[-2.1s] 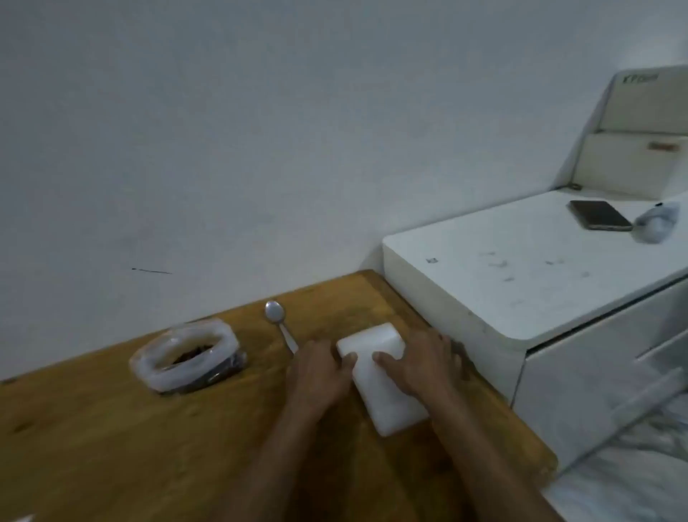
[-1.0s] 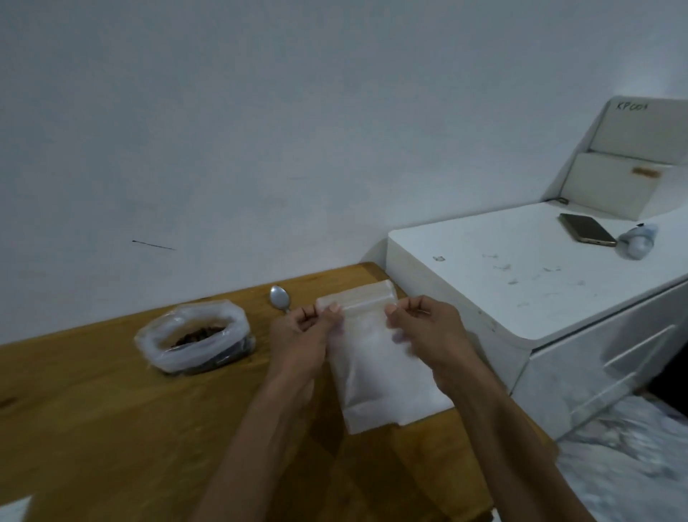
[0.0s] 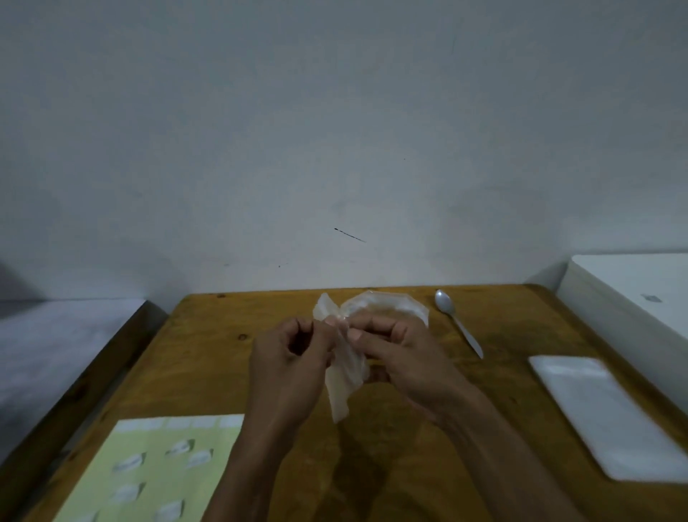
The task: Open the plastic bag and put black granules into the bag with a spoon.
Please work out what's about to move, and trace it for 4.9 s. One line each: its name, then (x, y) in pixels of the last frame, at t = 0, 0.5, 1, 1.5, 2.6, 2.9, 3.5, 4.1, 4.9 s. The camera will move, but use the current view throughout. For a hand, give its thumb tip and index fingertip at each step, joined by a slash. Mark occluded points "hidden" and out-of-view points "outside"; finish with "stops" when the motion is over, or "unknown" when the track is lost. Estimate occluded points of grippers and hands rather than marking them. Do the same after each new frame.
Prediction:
clear zip plastic bag: (342, 357) (391, 388) (382, 376) (362, 374) (358, 371) (351, 360) (359, 381) (351, 363) (348, 359)
metal spoon: (458, 322) (458, 322) (458, 322) (458, 322) (466, 309) (449, 272) (419, 342) (431, 312) (414, 329)
left hand: (333, 315)/(342, 335) (393, 326)/(395, 361) (368, 344)/(360, 365) (406, 426)/(386, 323) (407, 381)/(356, 317) (395, 363)/(353, 302) (406, 414)/(378, 334) (396, 379)/(355, 314) (390, 371)/(350, 312)
right hand: (351, 332)/(333, 328) (397, 340)/(389, 348) (397, 346)/(397, 338) (371, 363)/(361, 320) (480, 308)/(480, 315) (468, 273)/(460, 276) (442, 328)/(432, 337) (454, 304)/(448, 311) (429, 321)/(421, 325)

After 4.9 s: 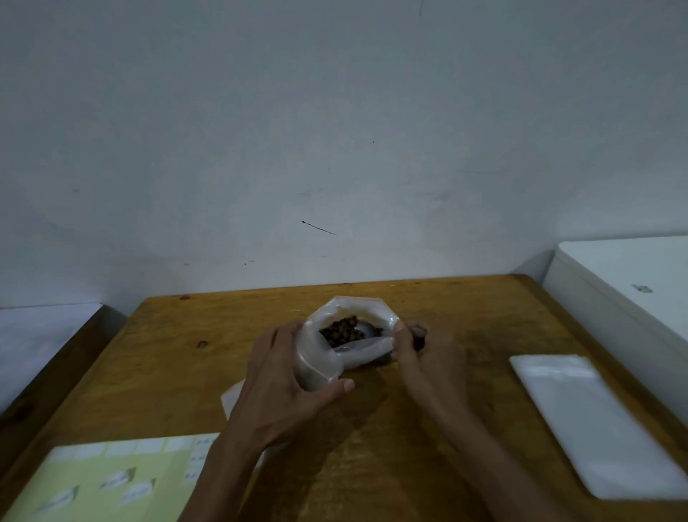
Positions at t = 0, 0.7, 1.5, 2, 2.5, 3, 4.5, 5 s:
clear zip plastic bag: (306, 373) (320, 373) (316, 376) (308, 380) (317, 370) (314, 367) (280, 417) (262, 487)
metal spoon: (387, 332) (411, 337) (399, 331) (388, 333) (411, 334) (404, 318) hidden (393, 338)
left hand: (352, 387)/(310, 320) (371, 388)/(318, 308) (365, 392)/(316, 309) (354, 394)/(307, 313) (366, 380)/(315, 305) (365, 369)/(304, 301) (269, 354)/(281, 333) (249, 398)/(264, 385)
right hand: (400, 324)/(392, 329) (439, 326)/(429, 334) (406, 327)/(398, 328) (408, 327)/(404, 328) (437, 328)/(426, 339) (431, 316)/(420, 320) (294, 353)/(300, 342) (291, 386)/(288, 388)

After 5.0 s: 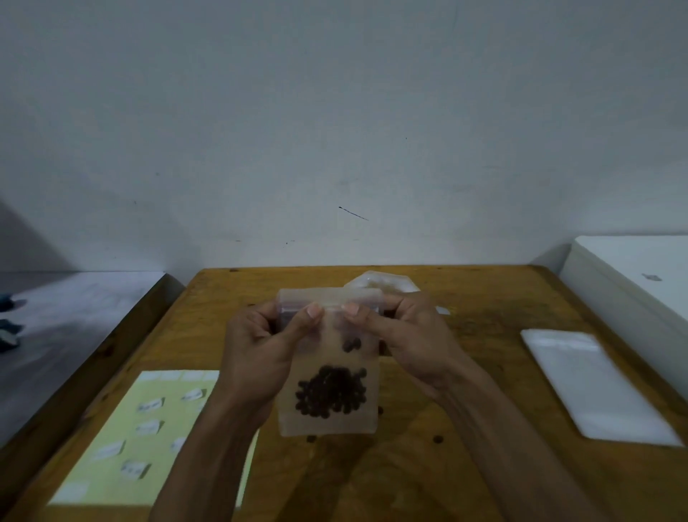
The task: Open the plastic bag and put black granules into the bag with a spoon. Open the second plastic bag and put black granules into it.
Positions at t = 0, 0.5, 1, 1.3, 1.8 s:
clear zip plastic bag: (329, 362) (304, 425) (291, 435) stops
left hand: (316, 311)/(322, 311) (279, 350)/(287, 367) (282, 366)/(268, 371) (289, 349)/(268, 340) (454, 315)/(440, 307)
right hand: (344, 309)/(339, 315) (343, 350)/(341, 362) (324, 371)/(337, 377) (328, 364)/(344, 347) (491, 317)/(496, 312)

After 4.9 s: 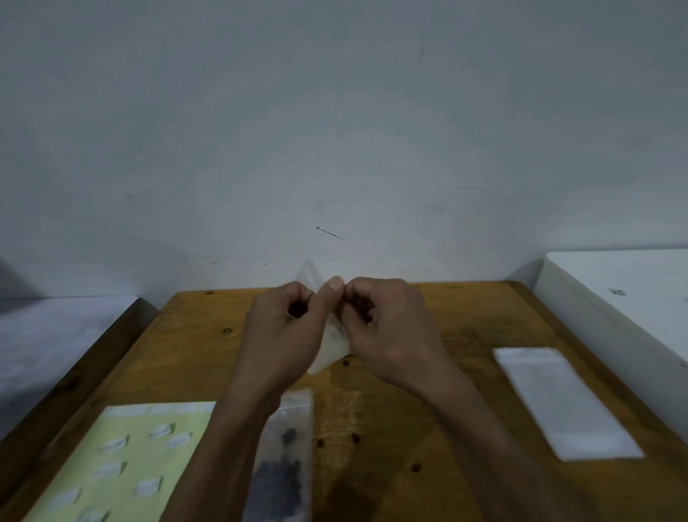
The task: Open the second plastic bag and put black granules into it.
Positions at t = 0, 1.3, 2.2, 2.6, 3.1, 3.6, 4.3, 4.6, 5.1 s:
metal spoon: hidden hidden (390, 328) (398, 311) (391, 321) (404, 289) (371, 290) (404, 287) (389, 324)
left hand: (334, 275)/(331, 315) (372, 376)/(346, 284) (359, 351)/(321, 278) (351, 361)/(323, 296) (355, 354)/(330, 294) (364, 336)/(327, 283) (354, 333)/(336, 282) (347, 337)/(323, 280) (347, 347)/(327, 289)
right hand: (337, 297)/(333, 312) (359, 333)/(346, 302) (397, 329)/(400, 327) (406, 310)/(401, 307) (411, 319)/(402, 317) (435, 281)/(425, 284) (379, 280)/(373, 282) (423, 278)/(413, 282) (409, 320)/(400, 318)

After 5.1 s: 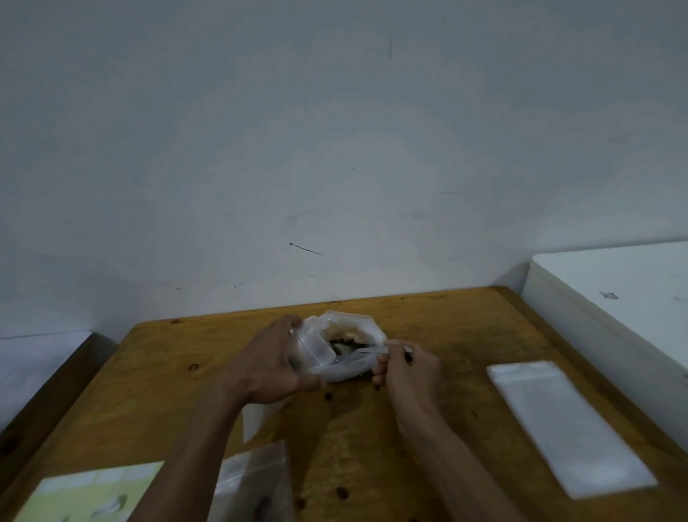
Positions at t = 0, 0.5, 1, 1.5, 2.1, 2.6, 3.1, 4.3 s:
clear zip plastic bag: (302, 355) (302, 352) (298, 351) (298, 351) (303, 345) (279, 339) (259, 354) (318, 435)
metal spoon: (373, 350) (382, 310) (375, 333) (373, 346) (349, 312) (375, 346) hidden hidden
left hand: (326, 383)/(303, 315) (340, 374)/(301, 307) (337, 374)/(297, 305) (335, 378)/(298, 309) (338, 358)/(294, 293) (319, 341)/(259, 291) (293, 349)/(231, 297) (305, 365)/(310, 366)
right hand: (395, 344)/(384, 343) (418, 300)/(404, 310) (389, 324)/(380, 325) (398, 341)/(387, 339) (370, 298)/(359, 300) (392, 332)/(391, 337) (291, 318)/(291, 319) (318, 361)/(322, 357)

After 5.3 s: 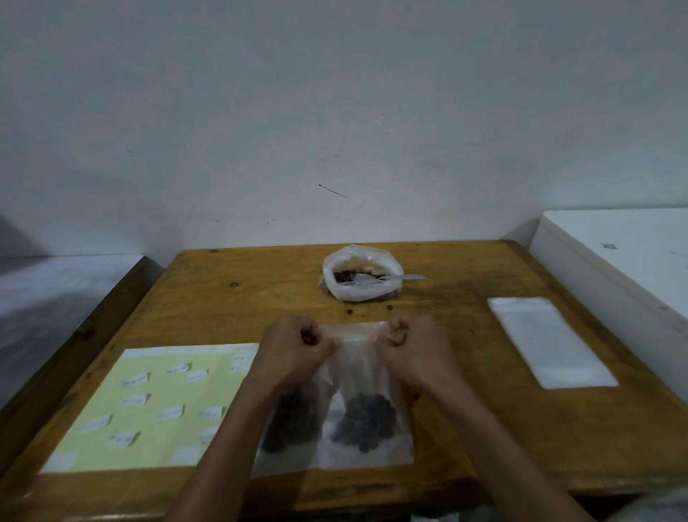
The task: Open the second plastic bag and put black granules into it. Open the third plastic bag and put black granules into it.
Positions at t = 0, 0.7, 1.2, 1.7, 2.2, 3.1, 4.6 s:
clear zip plastic bag: (549, 342) (549, 342) (549, 342) (549, 342) (558, 334) (345, 258) (345, 248)
left hand: (338, 336)/(331, 346) (359, 301)/(344, 287) (509, 316)/(496, 316) (528, 336)/(493, 299) (541, 317)/(494, 288) (364, 207)/(347, 237) (345, 245)/(338, 274)
right hand: (379, 339)/(387, 346) (384, 316)/(399, 298) (538, 312)/(568, 308) (544, 329)/(580, 313) (583, 305)/(584, 311) (356, 253)/(360, 240) (367, 249)/(366, 257)

